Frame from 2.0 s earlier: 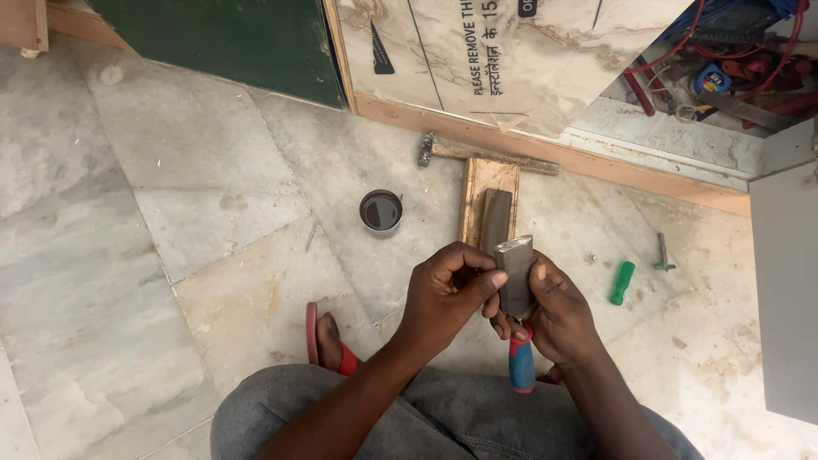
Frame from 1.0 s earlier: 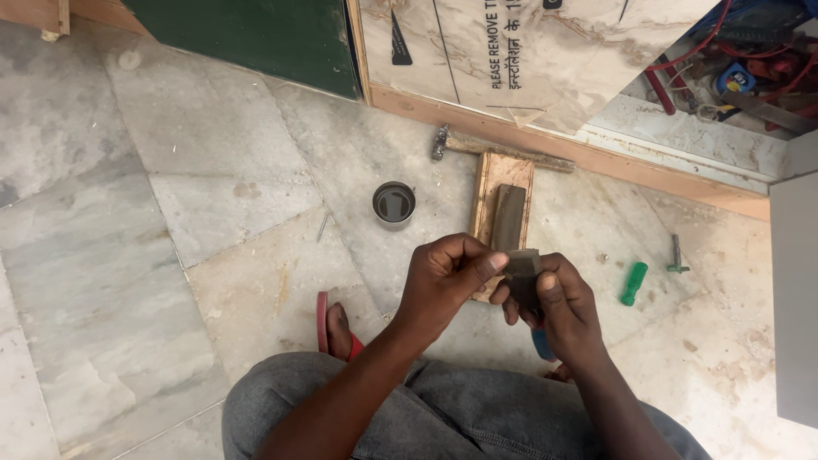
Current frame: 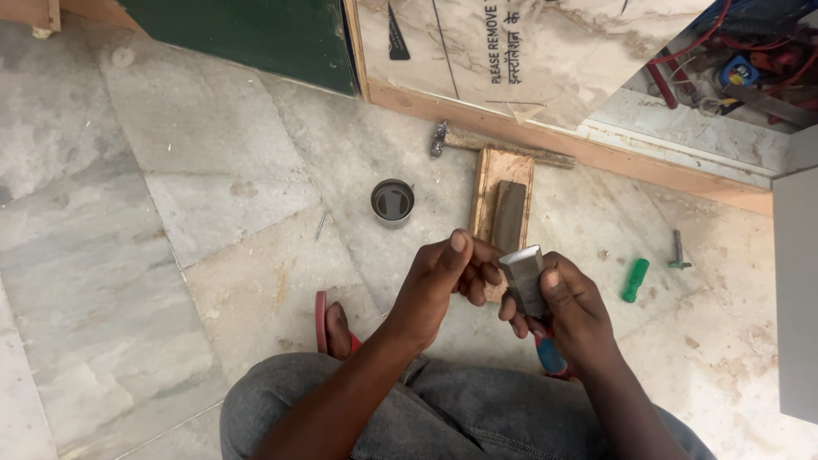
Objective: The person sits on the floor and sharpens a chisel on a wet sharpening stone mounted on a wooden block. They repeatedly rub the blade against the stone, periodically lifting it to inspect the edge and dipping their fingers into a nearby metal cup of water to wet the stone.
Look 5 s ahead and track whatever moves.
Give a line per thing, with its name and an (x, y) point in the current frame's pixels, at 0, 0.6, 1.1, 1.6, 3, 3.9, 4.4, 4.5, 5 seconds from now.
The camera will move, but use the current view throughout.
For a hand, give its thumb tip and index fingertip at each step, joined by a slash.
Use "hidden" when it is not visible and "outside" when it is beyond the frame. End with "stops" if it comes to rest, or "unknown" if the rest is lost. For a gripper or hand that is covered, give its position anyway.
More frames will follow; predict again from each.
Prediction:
chisel with blue and red handle: (534, 309) (545, 308) (541, 311) (538, 312) (542, 313) (551, 309) (560, 304) (575, 295) (595, 303)
left hand: (455, 237)/(494, 271) (462, 254)/(522, 267) (465, 268)/(540, 264) (459, 258)/(540, 262) (449, 239)/(536, 251) (446, 237)/(529, 244) (461, 238)/(511, 225) (492, 254)/(497, 221) (460, 306)/(464, 259)
right hand: (552, 268)/(517, 281) (576, 267)/(525, 271) (568, 277)/(522, 281) (563, 281)/(517, 282) (563, 271)/(525, 282) (580, 262)/(532, 264) (582, 254)/(549, 271) (601, 247)/(568, 264) (620, 248)/(585, 260)

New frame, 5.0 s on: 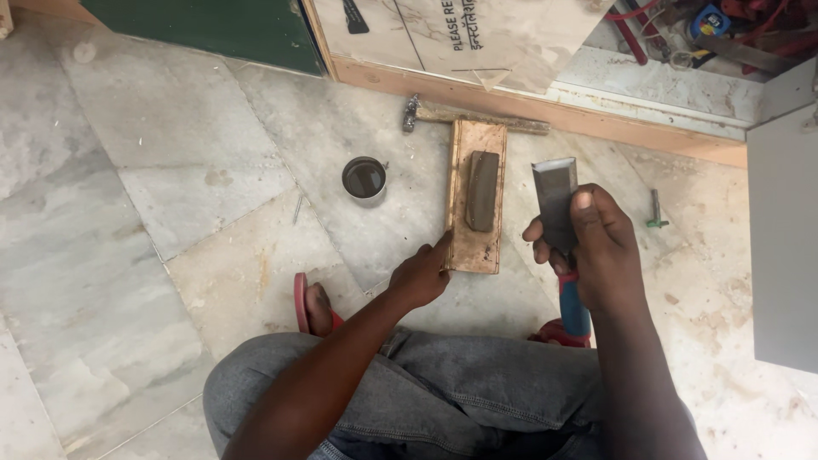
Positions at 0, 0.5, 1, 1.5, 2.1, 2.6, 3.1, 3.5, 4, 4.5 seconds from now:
chisel with blue and red handle: (564, 249) (560, 257) (547, 253) (538, 256) (548, 270) (570, 293) (598, 308) (607, 304) (631, 294) (647, 296)
left hand: (447, 274)/(448, 227) (451, 287)/(442, 240) (452, 268)/(438, 248) (444, 243)/(444, 227) (474, 223)/(477, 180) (529, 176)/(541, 181) (551, 175)/(563, 197) (550, 188)/(568, 209) (498, 262)/(492, 217) (450, 303)/(470, 261)
right hand: (584, 191)/(553, 209) (582, 198)/(551, 214) (565, 196)/(537, 214) (559, 202)/(528, 220) (563, 210)/(532, 229) (579, 236)/(550, 261) (603, 254)/(567, 272) (616, 249)/(579, 272) (669, 222)/(617, 235) (698, 221)/(644, 232)

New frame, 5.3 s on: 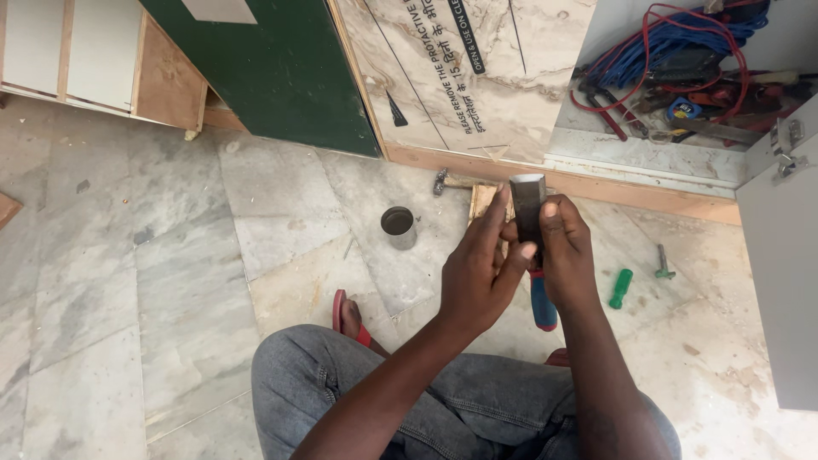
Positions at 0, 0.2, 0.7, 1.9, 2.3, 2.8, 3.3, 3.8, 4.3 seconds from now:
chisel with blue and red handle: (534, 252) (538, 251) (524, 256) (512, 268) (477, 272) (433, 208) (435, 211) (507, 232) (522, 240)
left hand: (532, 244)/(499, 185) (552, 237)/(521, 172) (542, 245)/(515, 178) (449, 348)/(458, 309) (399, 282)/(392, 280) (365, 210)/(355, 203) (356, 201)/(346, 192) (370, 210)/(364, 199) (375, 213)/(371, 205)
right hand: (552, 205)/(531, 219) (548, 206)/(531, 223) (537, 211)/(518, 226) (524, 216)/(508, 231) (454, 245)/(457, 252) (400, 214)/(397, 209) (402, 216)/(398, 211) (480, 233)/(477, 211) (493, 230)/(482, 213)

